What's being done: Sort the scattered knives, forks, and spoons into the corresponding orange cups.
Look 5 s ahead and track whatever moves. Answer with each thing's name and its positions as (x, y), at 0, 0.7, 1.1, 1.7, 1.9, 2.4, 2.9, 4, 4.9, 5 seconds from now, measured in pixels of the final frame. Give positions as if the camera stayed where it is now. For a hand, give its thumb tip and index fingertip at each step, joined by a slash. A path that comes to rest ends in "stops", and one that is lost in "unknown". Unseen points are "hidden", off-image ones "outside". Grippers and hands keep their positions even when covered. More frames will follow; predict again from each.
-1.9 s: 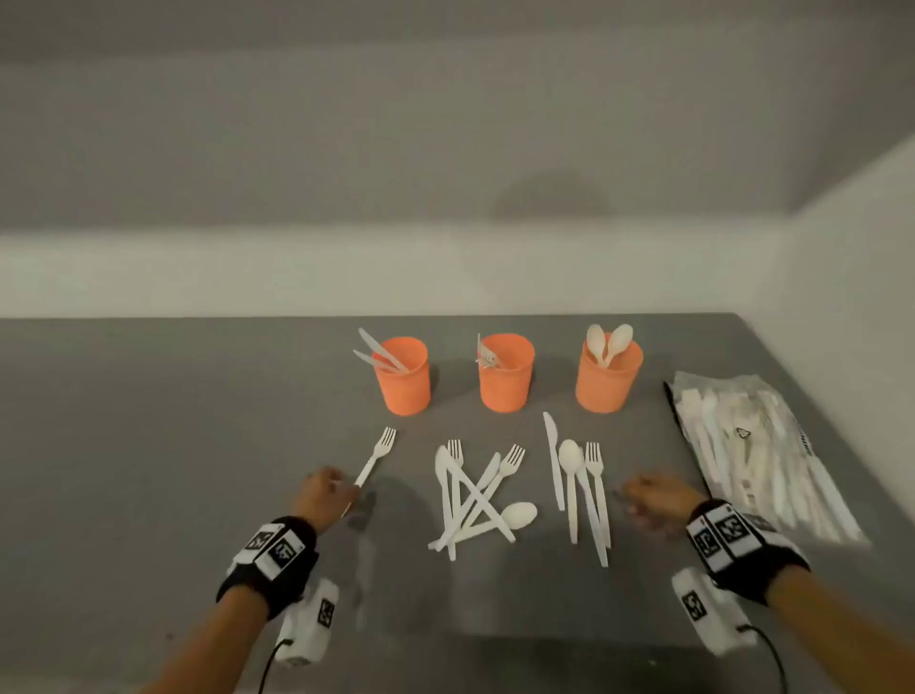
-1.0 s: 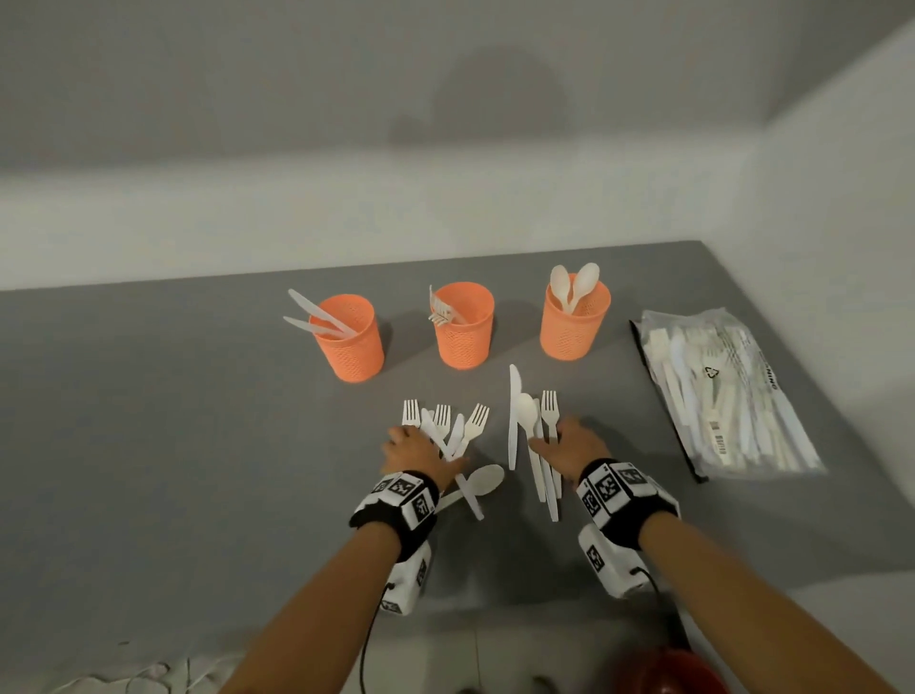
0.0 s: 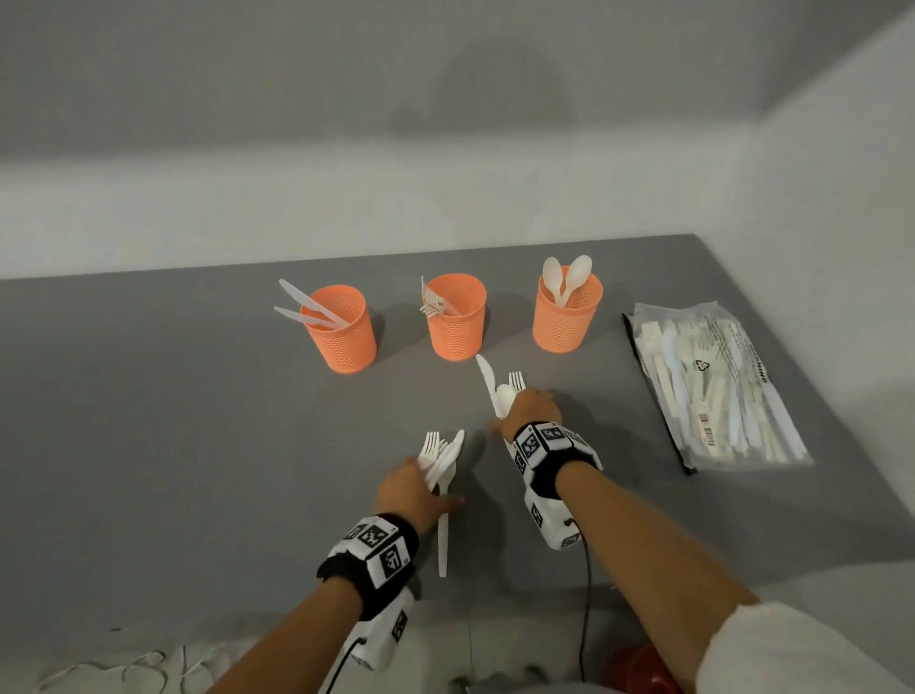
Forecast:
bunch of white plastic cutlery: (439, 461) (456, 402) (469, 396) (488, 395) (499, 392) (525, 341) (513, 349) (476, 394) (517, 351) (513, 354)
left hand: (458, 496)/(426, 472) (473, 408)/(476, 418) (479, 388)/(487, 408) (478, 349)/(506, 405) (471, 334)/(510, 388) (449, 396)/(502, 438) (465, 401)/(504, 421) (449, 371)/(441, 385) (433, 313)/(454, 312) (442, 298)/(451, 310)
right hand: (497, 420)/(525, 403) (497, 409)/(490, 421) (459, 380)/(448, 408) (468, 361)/(457, 388) (478, 364)/(475, 395) (487, 328)/(492, 333) (468, 357)/(478, 350) (441, 400)/(444, 397) (486, 358)/(487, 362) (482, 368)/(485, 368)

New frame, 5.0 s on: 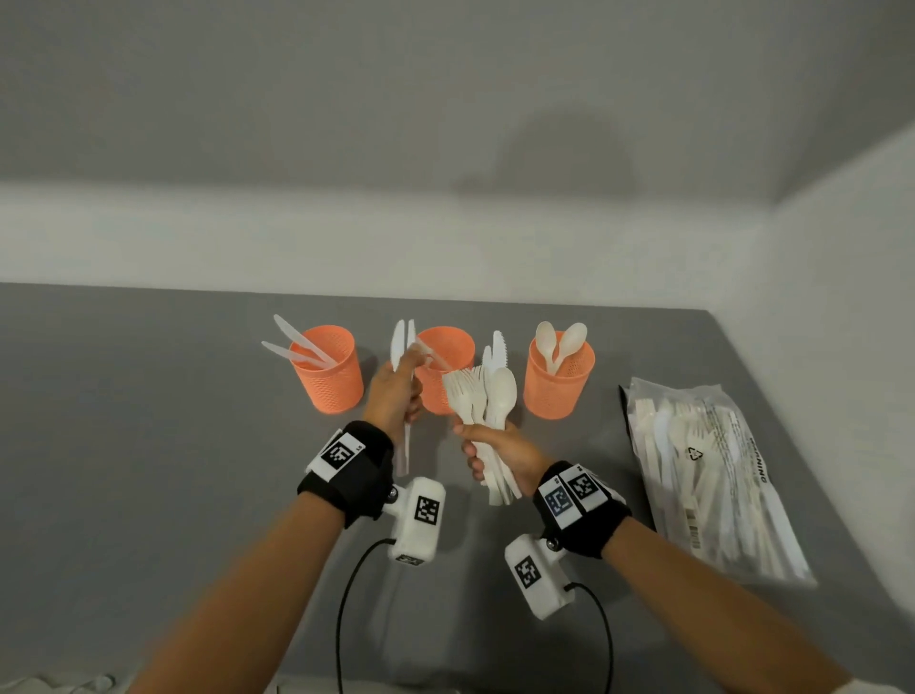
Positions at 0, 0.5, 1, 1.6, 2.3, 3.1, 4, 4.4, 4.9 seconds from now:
bunch of white plastic cutlery: (488, 418) (461, 423) (442, 419) (428, 412) (425, 418) (468, 408) (462, 403) (485, 409) (522, 413)
bunch of white plastic knives: (402, 379) (421, 333) (370, 315) (389, 332) (380, 307) (308, 297) (333, 333) stops
left hand: (420, 352)/(428, 366) (443, 345)/(439, 358) (380, 300)/(389, 310) (423, 338)/(411, 353) (390, 304)/(391, 312) (319, 281)/(324, 305) (441, 368)/(433, 369) (449, 358)/(444, 369) (448, 357)/(443, 361)
right hand: (453, 429)/(455, 429) (424, 435)/(435, 445) (404, 427)/(417, 437) (394, 419)/(404, 431) (396, 427)/(401, 431) (434, 394)/(433, 402) (435, 385)/(425, 399) (458, 393)/(449, 409) (490, 394)/(495, 410)

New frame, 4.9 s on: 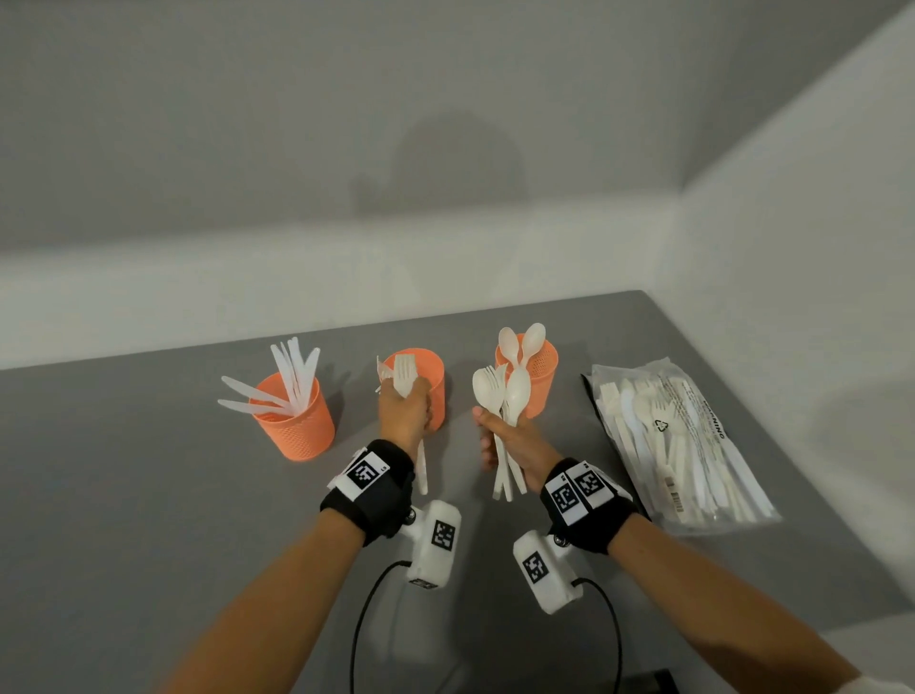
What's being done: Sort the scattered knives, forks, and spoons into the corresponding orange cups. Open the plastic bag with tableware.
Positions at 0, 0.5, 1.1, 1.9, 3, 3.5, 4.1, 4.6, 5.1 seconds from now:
bunch of white plastic cutlery: (505, 421) (497, 422) (512, 416) (520, 411) (527, 334) (528, 348) stops
bunch of white plastic forks: (409, 401) (459, 402) (436, 408) (465, 374) (406, 337) (420, 363) stops
left hand: (422, 380)/(419, 386) (482, 406)/(483, 411) (461, 375)/(458, 399) (478, 361)/(469, 364) (409, 319)/(409, 321) (443, 308)/(448, 307) unknown
right hand: (471, 409)/(479, 424) (483, 423)/(467, 422) (496, 414)/(479, 402) (508, 398)/(493, 404) (519, 338)/(520, 320) (554, 328)/(545, 312) unknown

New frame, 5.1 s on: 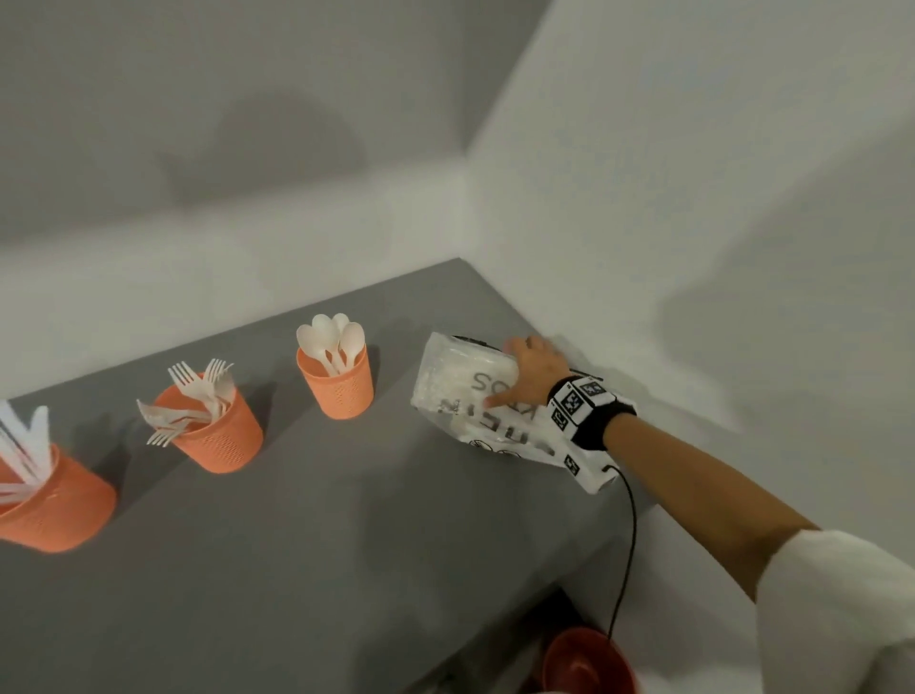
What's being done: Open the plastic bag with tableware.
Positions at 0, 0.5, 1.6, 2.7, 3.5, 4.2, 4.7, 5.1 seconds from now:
clear plastic bag of cutlery: hidden hidden hidden (235, 515) (257, 533) (275, 524) (279, 541) (303, 533)

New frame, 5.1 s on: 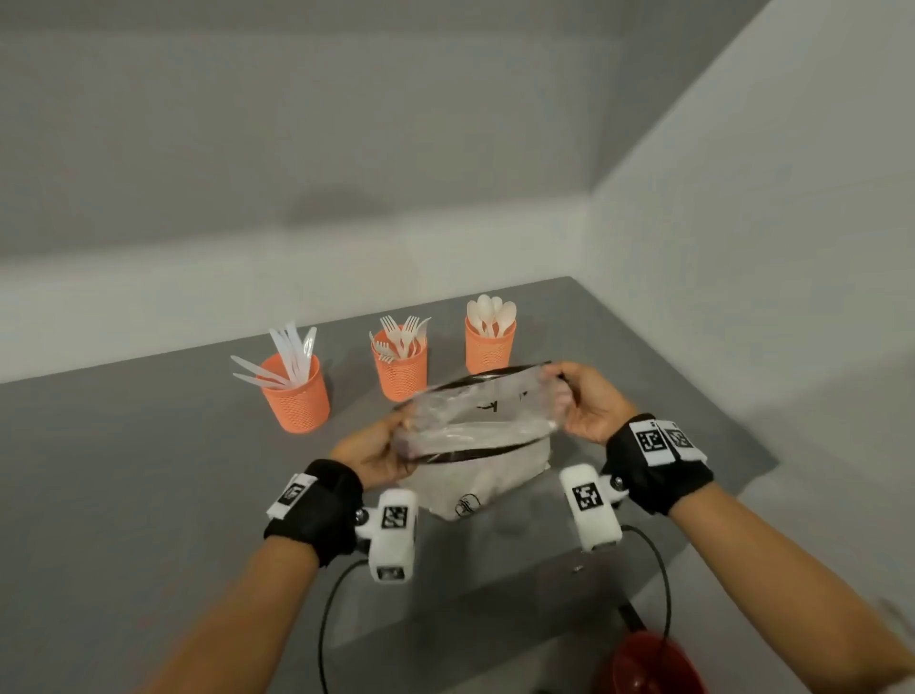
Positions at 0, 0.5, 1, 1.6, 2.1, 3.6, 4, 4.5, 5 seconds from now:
clear plastic bag of cutlery: (476, 439) (479, 453) (467, 450) (475, 455) (468, 468) (468, 484) (471, 449) (466, 459) (462, 450)
left hand: (415, 408)/(429, 421) (454, 454)/(443, 464) (394, 412)/(419, 417) (436, 438)/(436, 466) (401, 437)/(413, 446) (424, 427)/(422, 454) (416, 402)/(417, 422) (397, 420)/(379, 454) (395, 464)/(406, 462)
right hand: (528, 369)/(548, 379) (546, 395)/(537, 397) (499, 478)/(493, 469) (539, 404)/(530, 402) (513, 426)/(511, 443) (513, 437)/(534, 465) (526, 410)/(516, 407) (516, 435)/(542, 469) (533, 452)/(523, 449)

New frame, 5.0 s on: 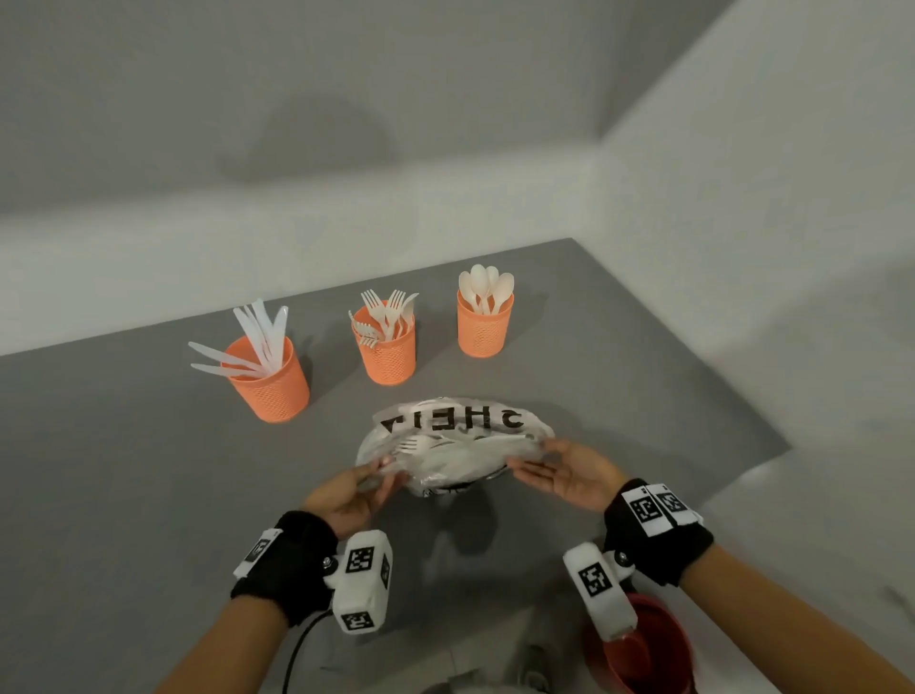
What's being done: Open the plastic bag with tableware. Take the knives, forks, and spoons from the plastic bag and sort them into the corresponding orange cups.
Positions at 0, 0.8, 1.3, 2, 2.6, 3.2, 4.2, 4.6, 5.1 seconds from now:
clear plastic bag of cutlery: (455, 445) (460, 452) (459, 467) (581, 383) (618, 363) (625, 365) stops
handful of white forks and spoons: hidden hidden hidden hidden (598, 349) (601, 355) (602, 352) (609, 346) (619, 330)
left hand: (381, 461)/(393, 461) (386, 430)/(386, 441) (392, 455)/(405, 449) (542, 373)/(539, 340) (571, 333)/(574, 315) (568, 347)/(571, 333) (567, 346)/(574, 331) (570, 342)/(580, 327) (569, 350)/(578, 335)
right hand: (533, 446)/(522, 443) (544, 435)/(528, 441) (512, 455)/(497, 448) (640, 395)/(631, 347) (620, 378)/(628, 357) (610, 382)/(612, 336) (611, 383)/(609, 359) (620, 369)/(616, 342) (622, 350)/(610, 327)

